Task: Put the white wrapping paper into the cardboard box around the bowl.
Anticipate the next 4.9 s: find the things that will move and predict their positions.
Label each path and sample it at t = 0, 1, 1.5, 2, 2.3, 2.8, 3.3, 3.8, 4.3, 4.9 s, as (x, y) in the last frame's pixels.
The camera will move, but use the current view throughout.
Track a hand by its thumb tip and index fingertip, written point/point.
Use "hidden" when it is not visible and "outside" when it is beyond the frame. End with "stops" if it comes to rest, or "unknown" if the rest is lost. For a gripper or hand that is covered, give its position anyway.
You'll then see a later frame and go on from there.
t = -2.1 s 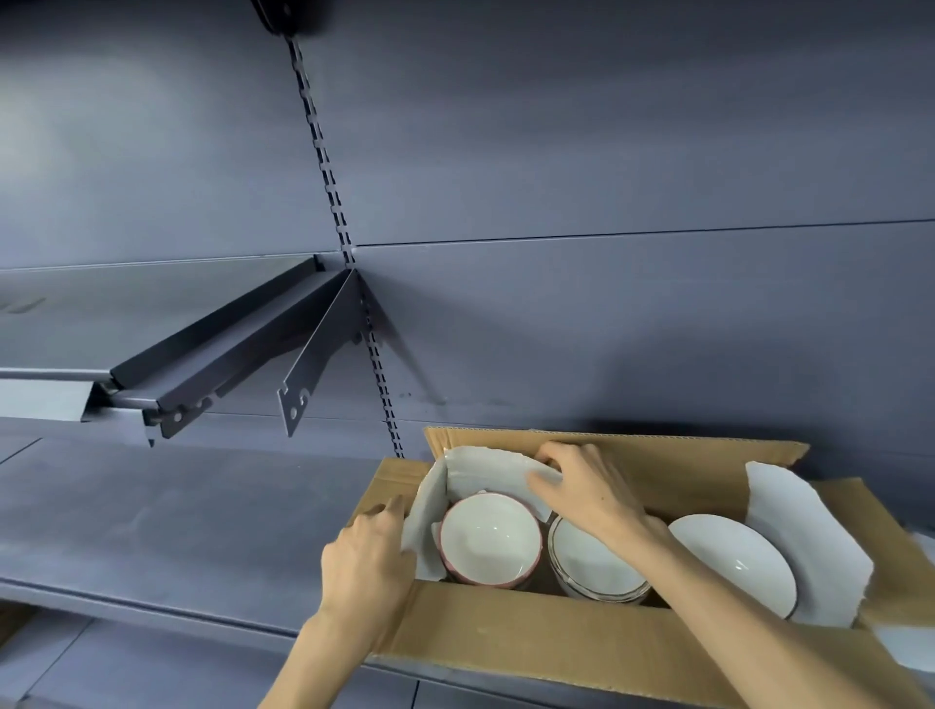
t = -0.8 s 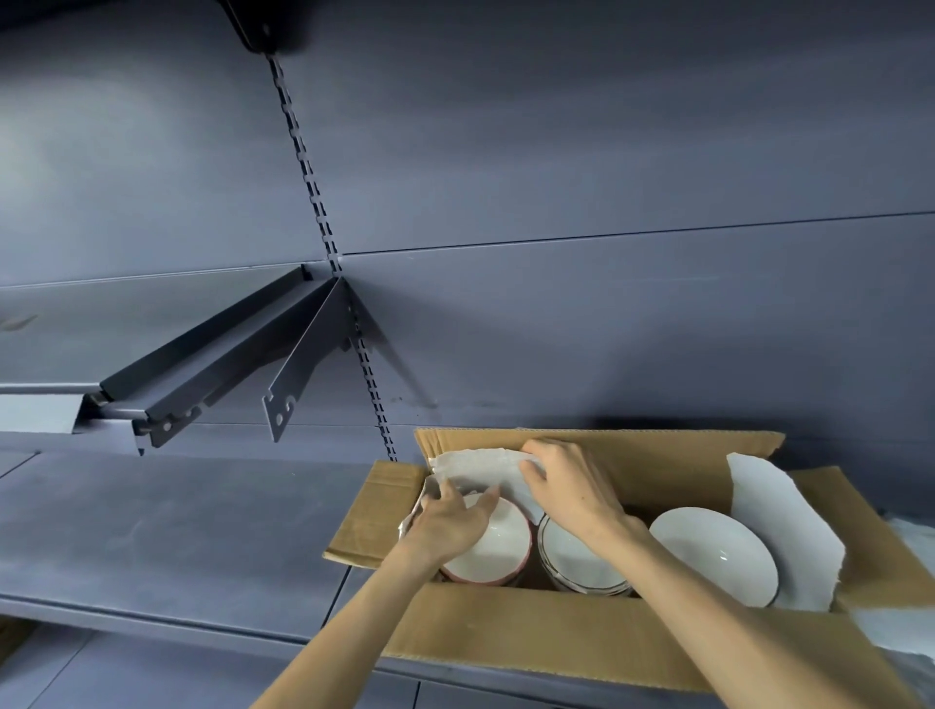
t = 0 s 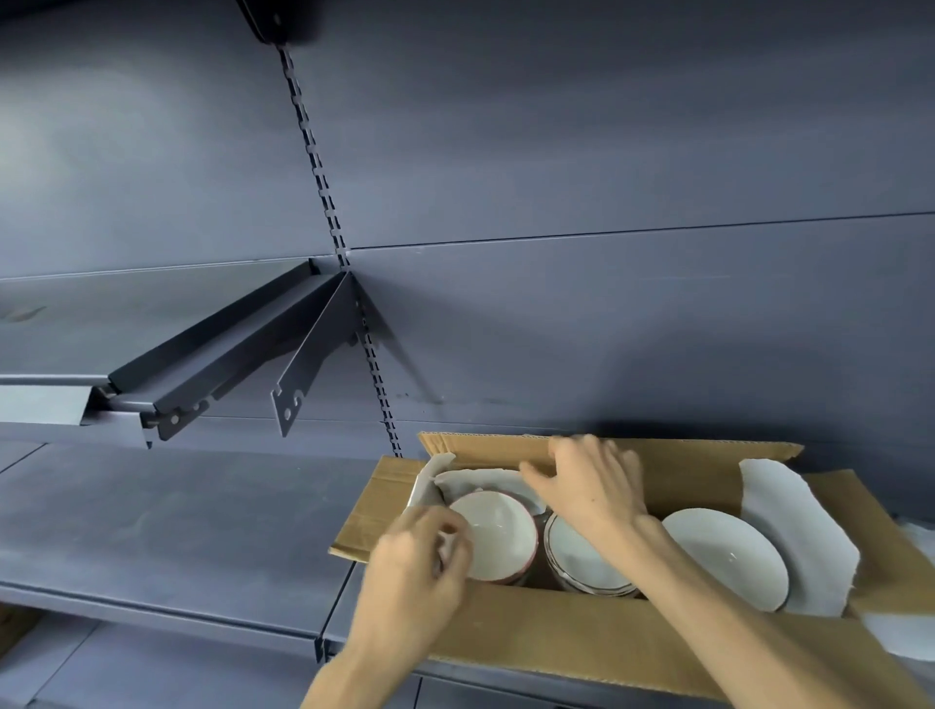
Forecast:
white wrapping paper sheet: (427, 490) (417, 506) (422, 495) stops
white wrapping paper sheet: hidden hidden hidden outside outside outside outside outside (761, 455) (638, 429)
left hand: (466, 537)/(472, 535) (397, 504)/(394, 510) (410, 502)/(395, 504) (649, 496)/(660, 493) outside outside outside outside (725, 426)/(725, 432) (633, 396)/(636, 402)
right hand: (529, 455)/(563, 471) (434, 441)/(384, 513) (447, 473)/(441, 520) (800, 467)/(793, 479) outside outside outside outside outside outside

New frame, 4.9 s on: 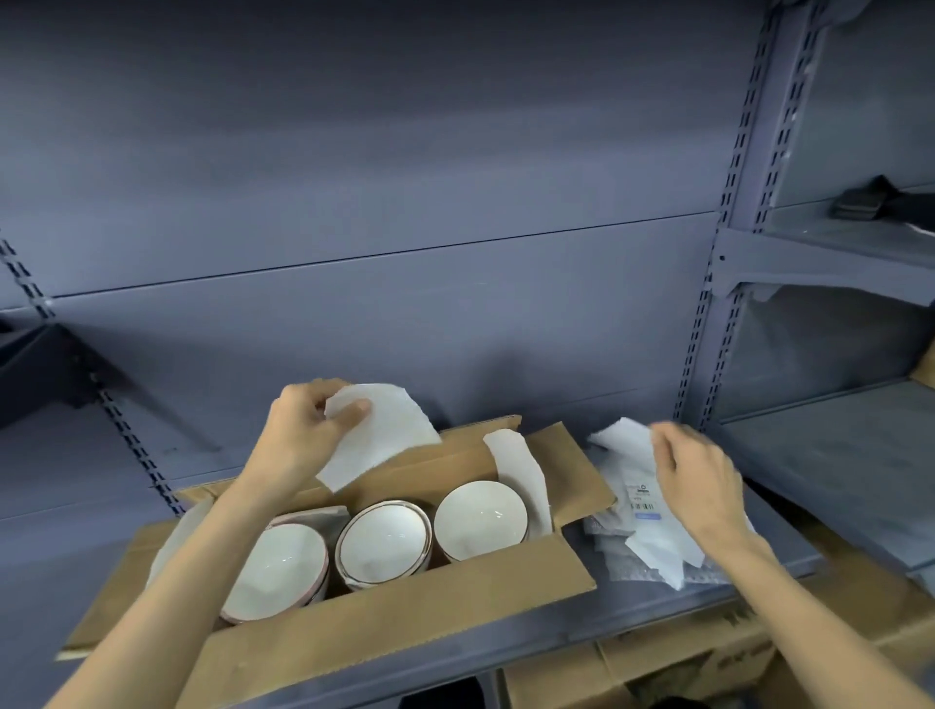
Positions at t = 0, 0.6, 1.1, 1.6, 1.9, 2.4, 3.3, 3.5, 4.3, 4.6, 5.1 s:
white wrapping paper sheet: (374, 428) (375, 467) (389, 476) (398, 489) (399, 493) (403, 486) (362, 513) stops
white wrapping paper sheet: (643, 453) (453, 401) (465, 449) (433, 458) (443, 475) (437, 470) hidden hidden hidden hidden (470, 483)
white padded wrapper with label: (640, 501) (640, 501) (640, 501) (640, 501) (640, 501) (640, 501) (640, 501) (690, 498) (599, 414) (556, 416) (437, 407)
white wrapping paper sheet: hidden hidden hidden hidden hidden hidden hidden hidden (661, 535) (661, 535) (657, 500)
left hand: (366, 400)/(371, 405) (361, 443)/(376, 436) (377, 460)/(365, 454) (368, 489)/(372, 478) (347, 493)/(367, 478) (358, 508)/(369, 485) (526, 442)/(535, 428) (540, 443)/(547, 432) (553, 428)/(573, 361) (490, 402)/(497, 399) (395, 394)/(385, 408)
right hand: (667, 436)/(658, 441) (516, 383)/(503, 389) (503, 434)/(484, 430) (479, 436)/(448, 438) (492, 464)/(461, 465) (457, 449)/(457, 447) (646, 539)/(673, 519) (672, 541)/(671, 518) (613, 399)/(602, 399) (660, 419)/(649, 400) (627, 525)/(638, 525)

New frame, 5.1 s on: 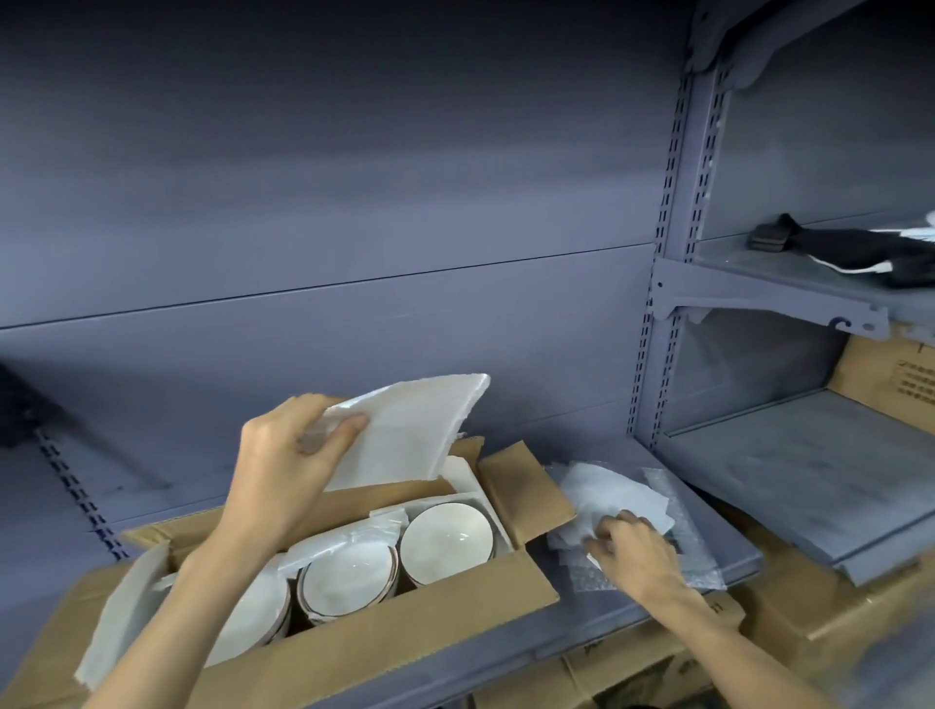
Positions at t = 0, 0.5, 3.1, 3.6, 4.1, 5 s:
white padded wrapper with label: (402, 430) (345, 442) hidden hidden (220, 617) (237, 608)
white wrapping paper sheet: (614, 512) (609, 510) (312, 560) (311, 572) (324, 559) (334, 575)
left hand: (359, 420)/(350, 433) (307, 432)/(302, 418) unknown
right hand: (587, 538)/(598, 537) (598, 522)/(602, 525) (318, 546)/(332, 553) (320, 555)/(331, 561) (342, 548)/(330, 530) (338, 581)/(321, 541)

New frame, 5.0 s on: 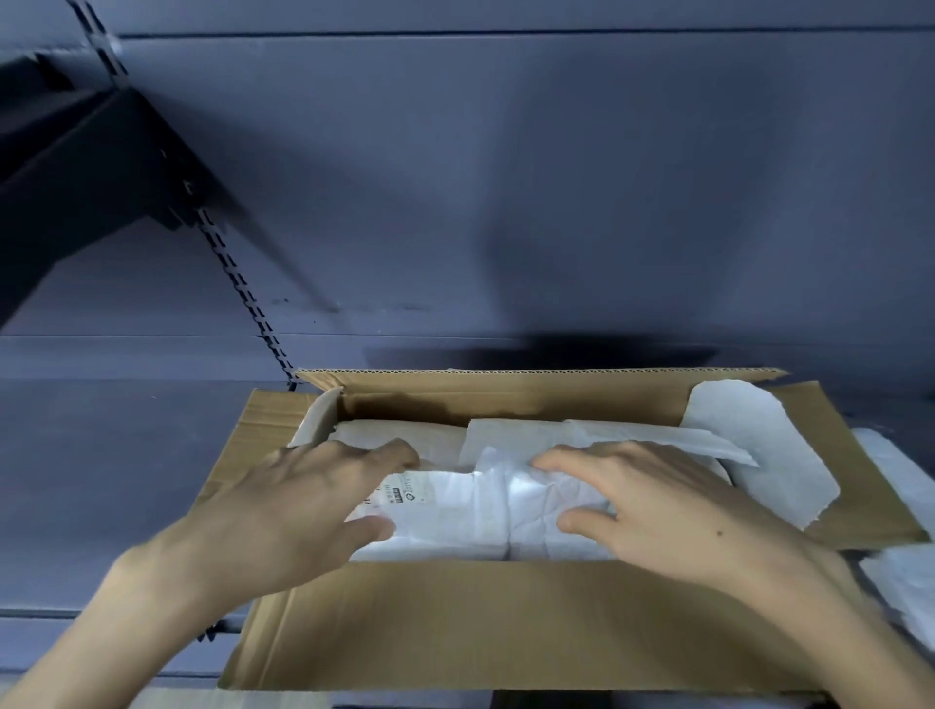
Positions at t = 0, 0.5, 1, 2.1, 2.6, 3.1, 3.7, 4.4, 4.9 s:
white wrapping paper sheet: (548, 509) (608, 542) stops
white wrapping paper sheet: hidden hidden outside outside outside (720, 538) (724, 549) (715, 510) (722, 508)
left hand: (397, 521)/(419, 458) (583, 469)/(589, 403) outside (846, 489)/(890, 465) outside (671, 526)/(606, 559) (618, 524)/(613, 459) (625, 463)/(692, 413) (696, 485)/(691, 449)
right hand: (554, 520)/(532, 456) (823, 434)/(793, 394) (891, 559)/(914, 504) outside outside (821, 483)/(783, 473) (752, 498)/(766, 531) (898, 463)/(855, 386) (832, 488)/(781, 441)

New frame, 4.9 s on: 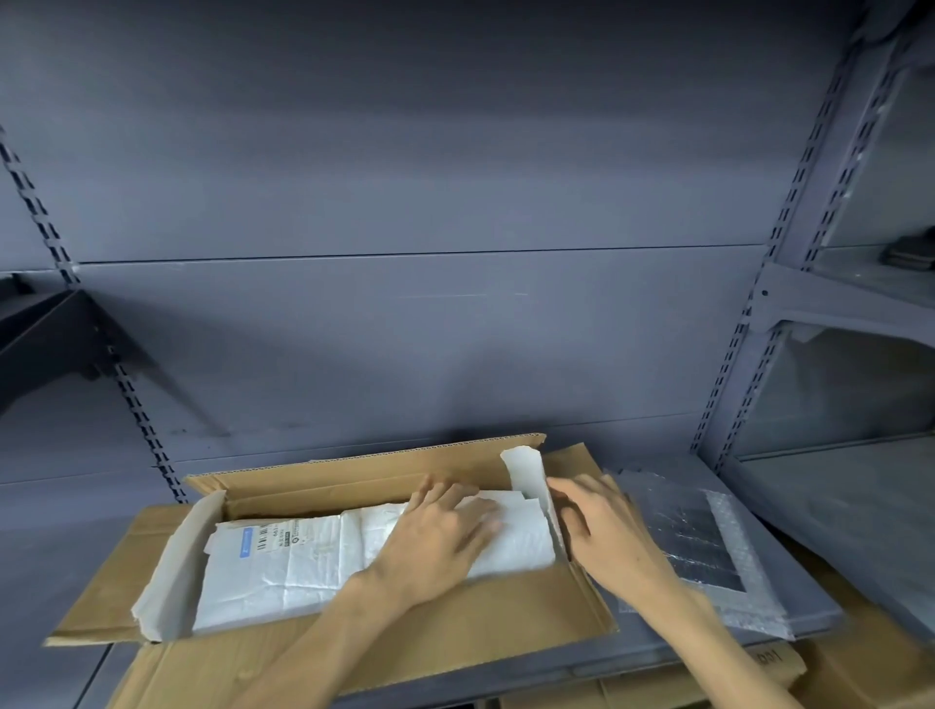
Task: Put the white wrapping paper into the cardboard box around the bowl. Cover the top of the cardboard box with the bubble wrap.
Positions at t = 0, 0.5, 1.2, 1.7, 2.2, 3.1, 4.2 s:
white wrapping paper sheet: (177, 573) (177, 573) (187, 540) (211, 525) (242, 538) (235, 569) (235, 569)
white wrapping paper sheet: (533, 490) (505, 518) (519, 525) stops
white wrapping paper sheet: (508, 534) (457, 539) stops
left hand: (491, 521)/(496, 500) (458, 532)/(485, 518) (194, 565)/(195, 519) (188, 565)/(205, 540) (261, 573)/(280, 526) (458, 507)/(482, 504) (502, 531)/(527, 531)
right hand: (576, 507)/(545, 481) (530, 518)/(505, 510) (411, 514)/(417, 515) (277, 574)/(270, 551) (432, 502)/(408, 488) (696, 552)/(703, 532) (679, 568)/(679, 528)

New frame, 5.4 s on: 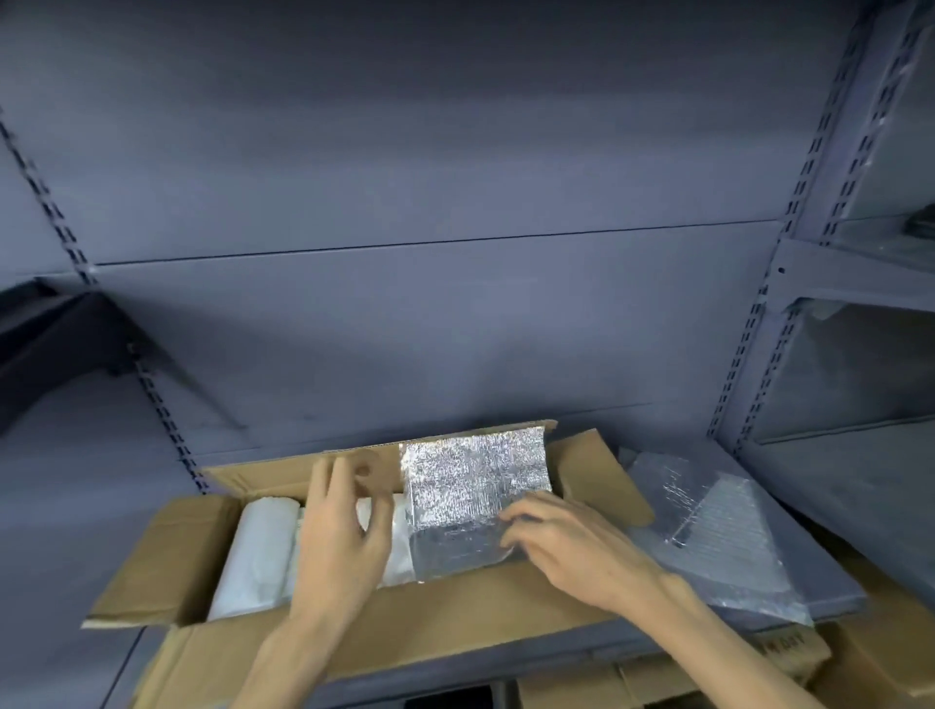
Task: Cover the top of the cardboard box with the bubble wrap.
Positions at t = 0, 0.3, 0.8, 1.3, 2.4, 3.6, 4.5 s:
clear bubble wrap sheet: (475, 497) (481, 503) (507, 526) (506, 516) (496, 524) (485, 520) (502, 526)
small white and silver wrap piece: hidden hidden (677, 494) (674, 484) (665, 486) (480, 445) (522, 452)
left hand: (378, 485)/(385, 473) (474, 531)/(479, 495) (513, 560)/(535, 495) (542, 553)/(547, 490) (556, 556)/(551, 484) (518, 529)/(528, 489) (532, 553)/(559, 520)
right hand: (524, 536)/(500, 538) (516, 541)/(503, 544) (682, 512)/(673, 496) (658, 523)/(656, 513) (703, 501)/(699, 511) (542, 480)/(529, 480) (585, 477)/(573, 479)

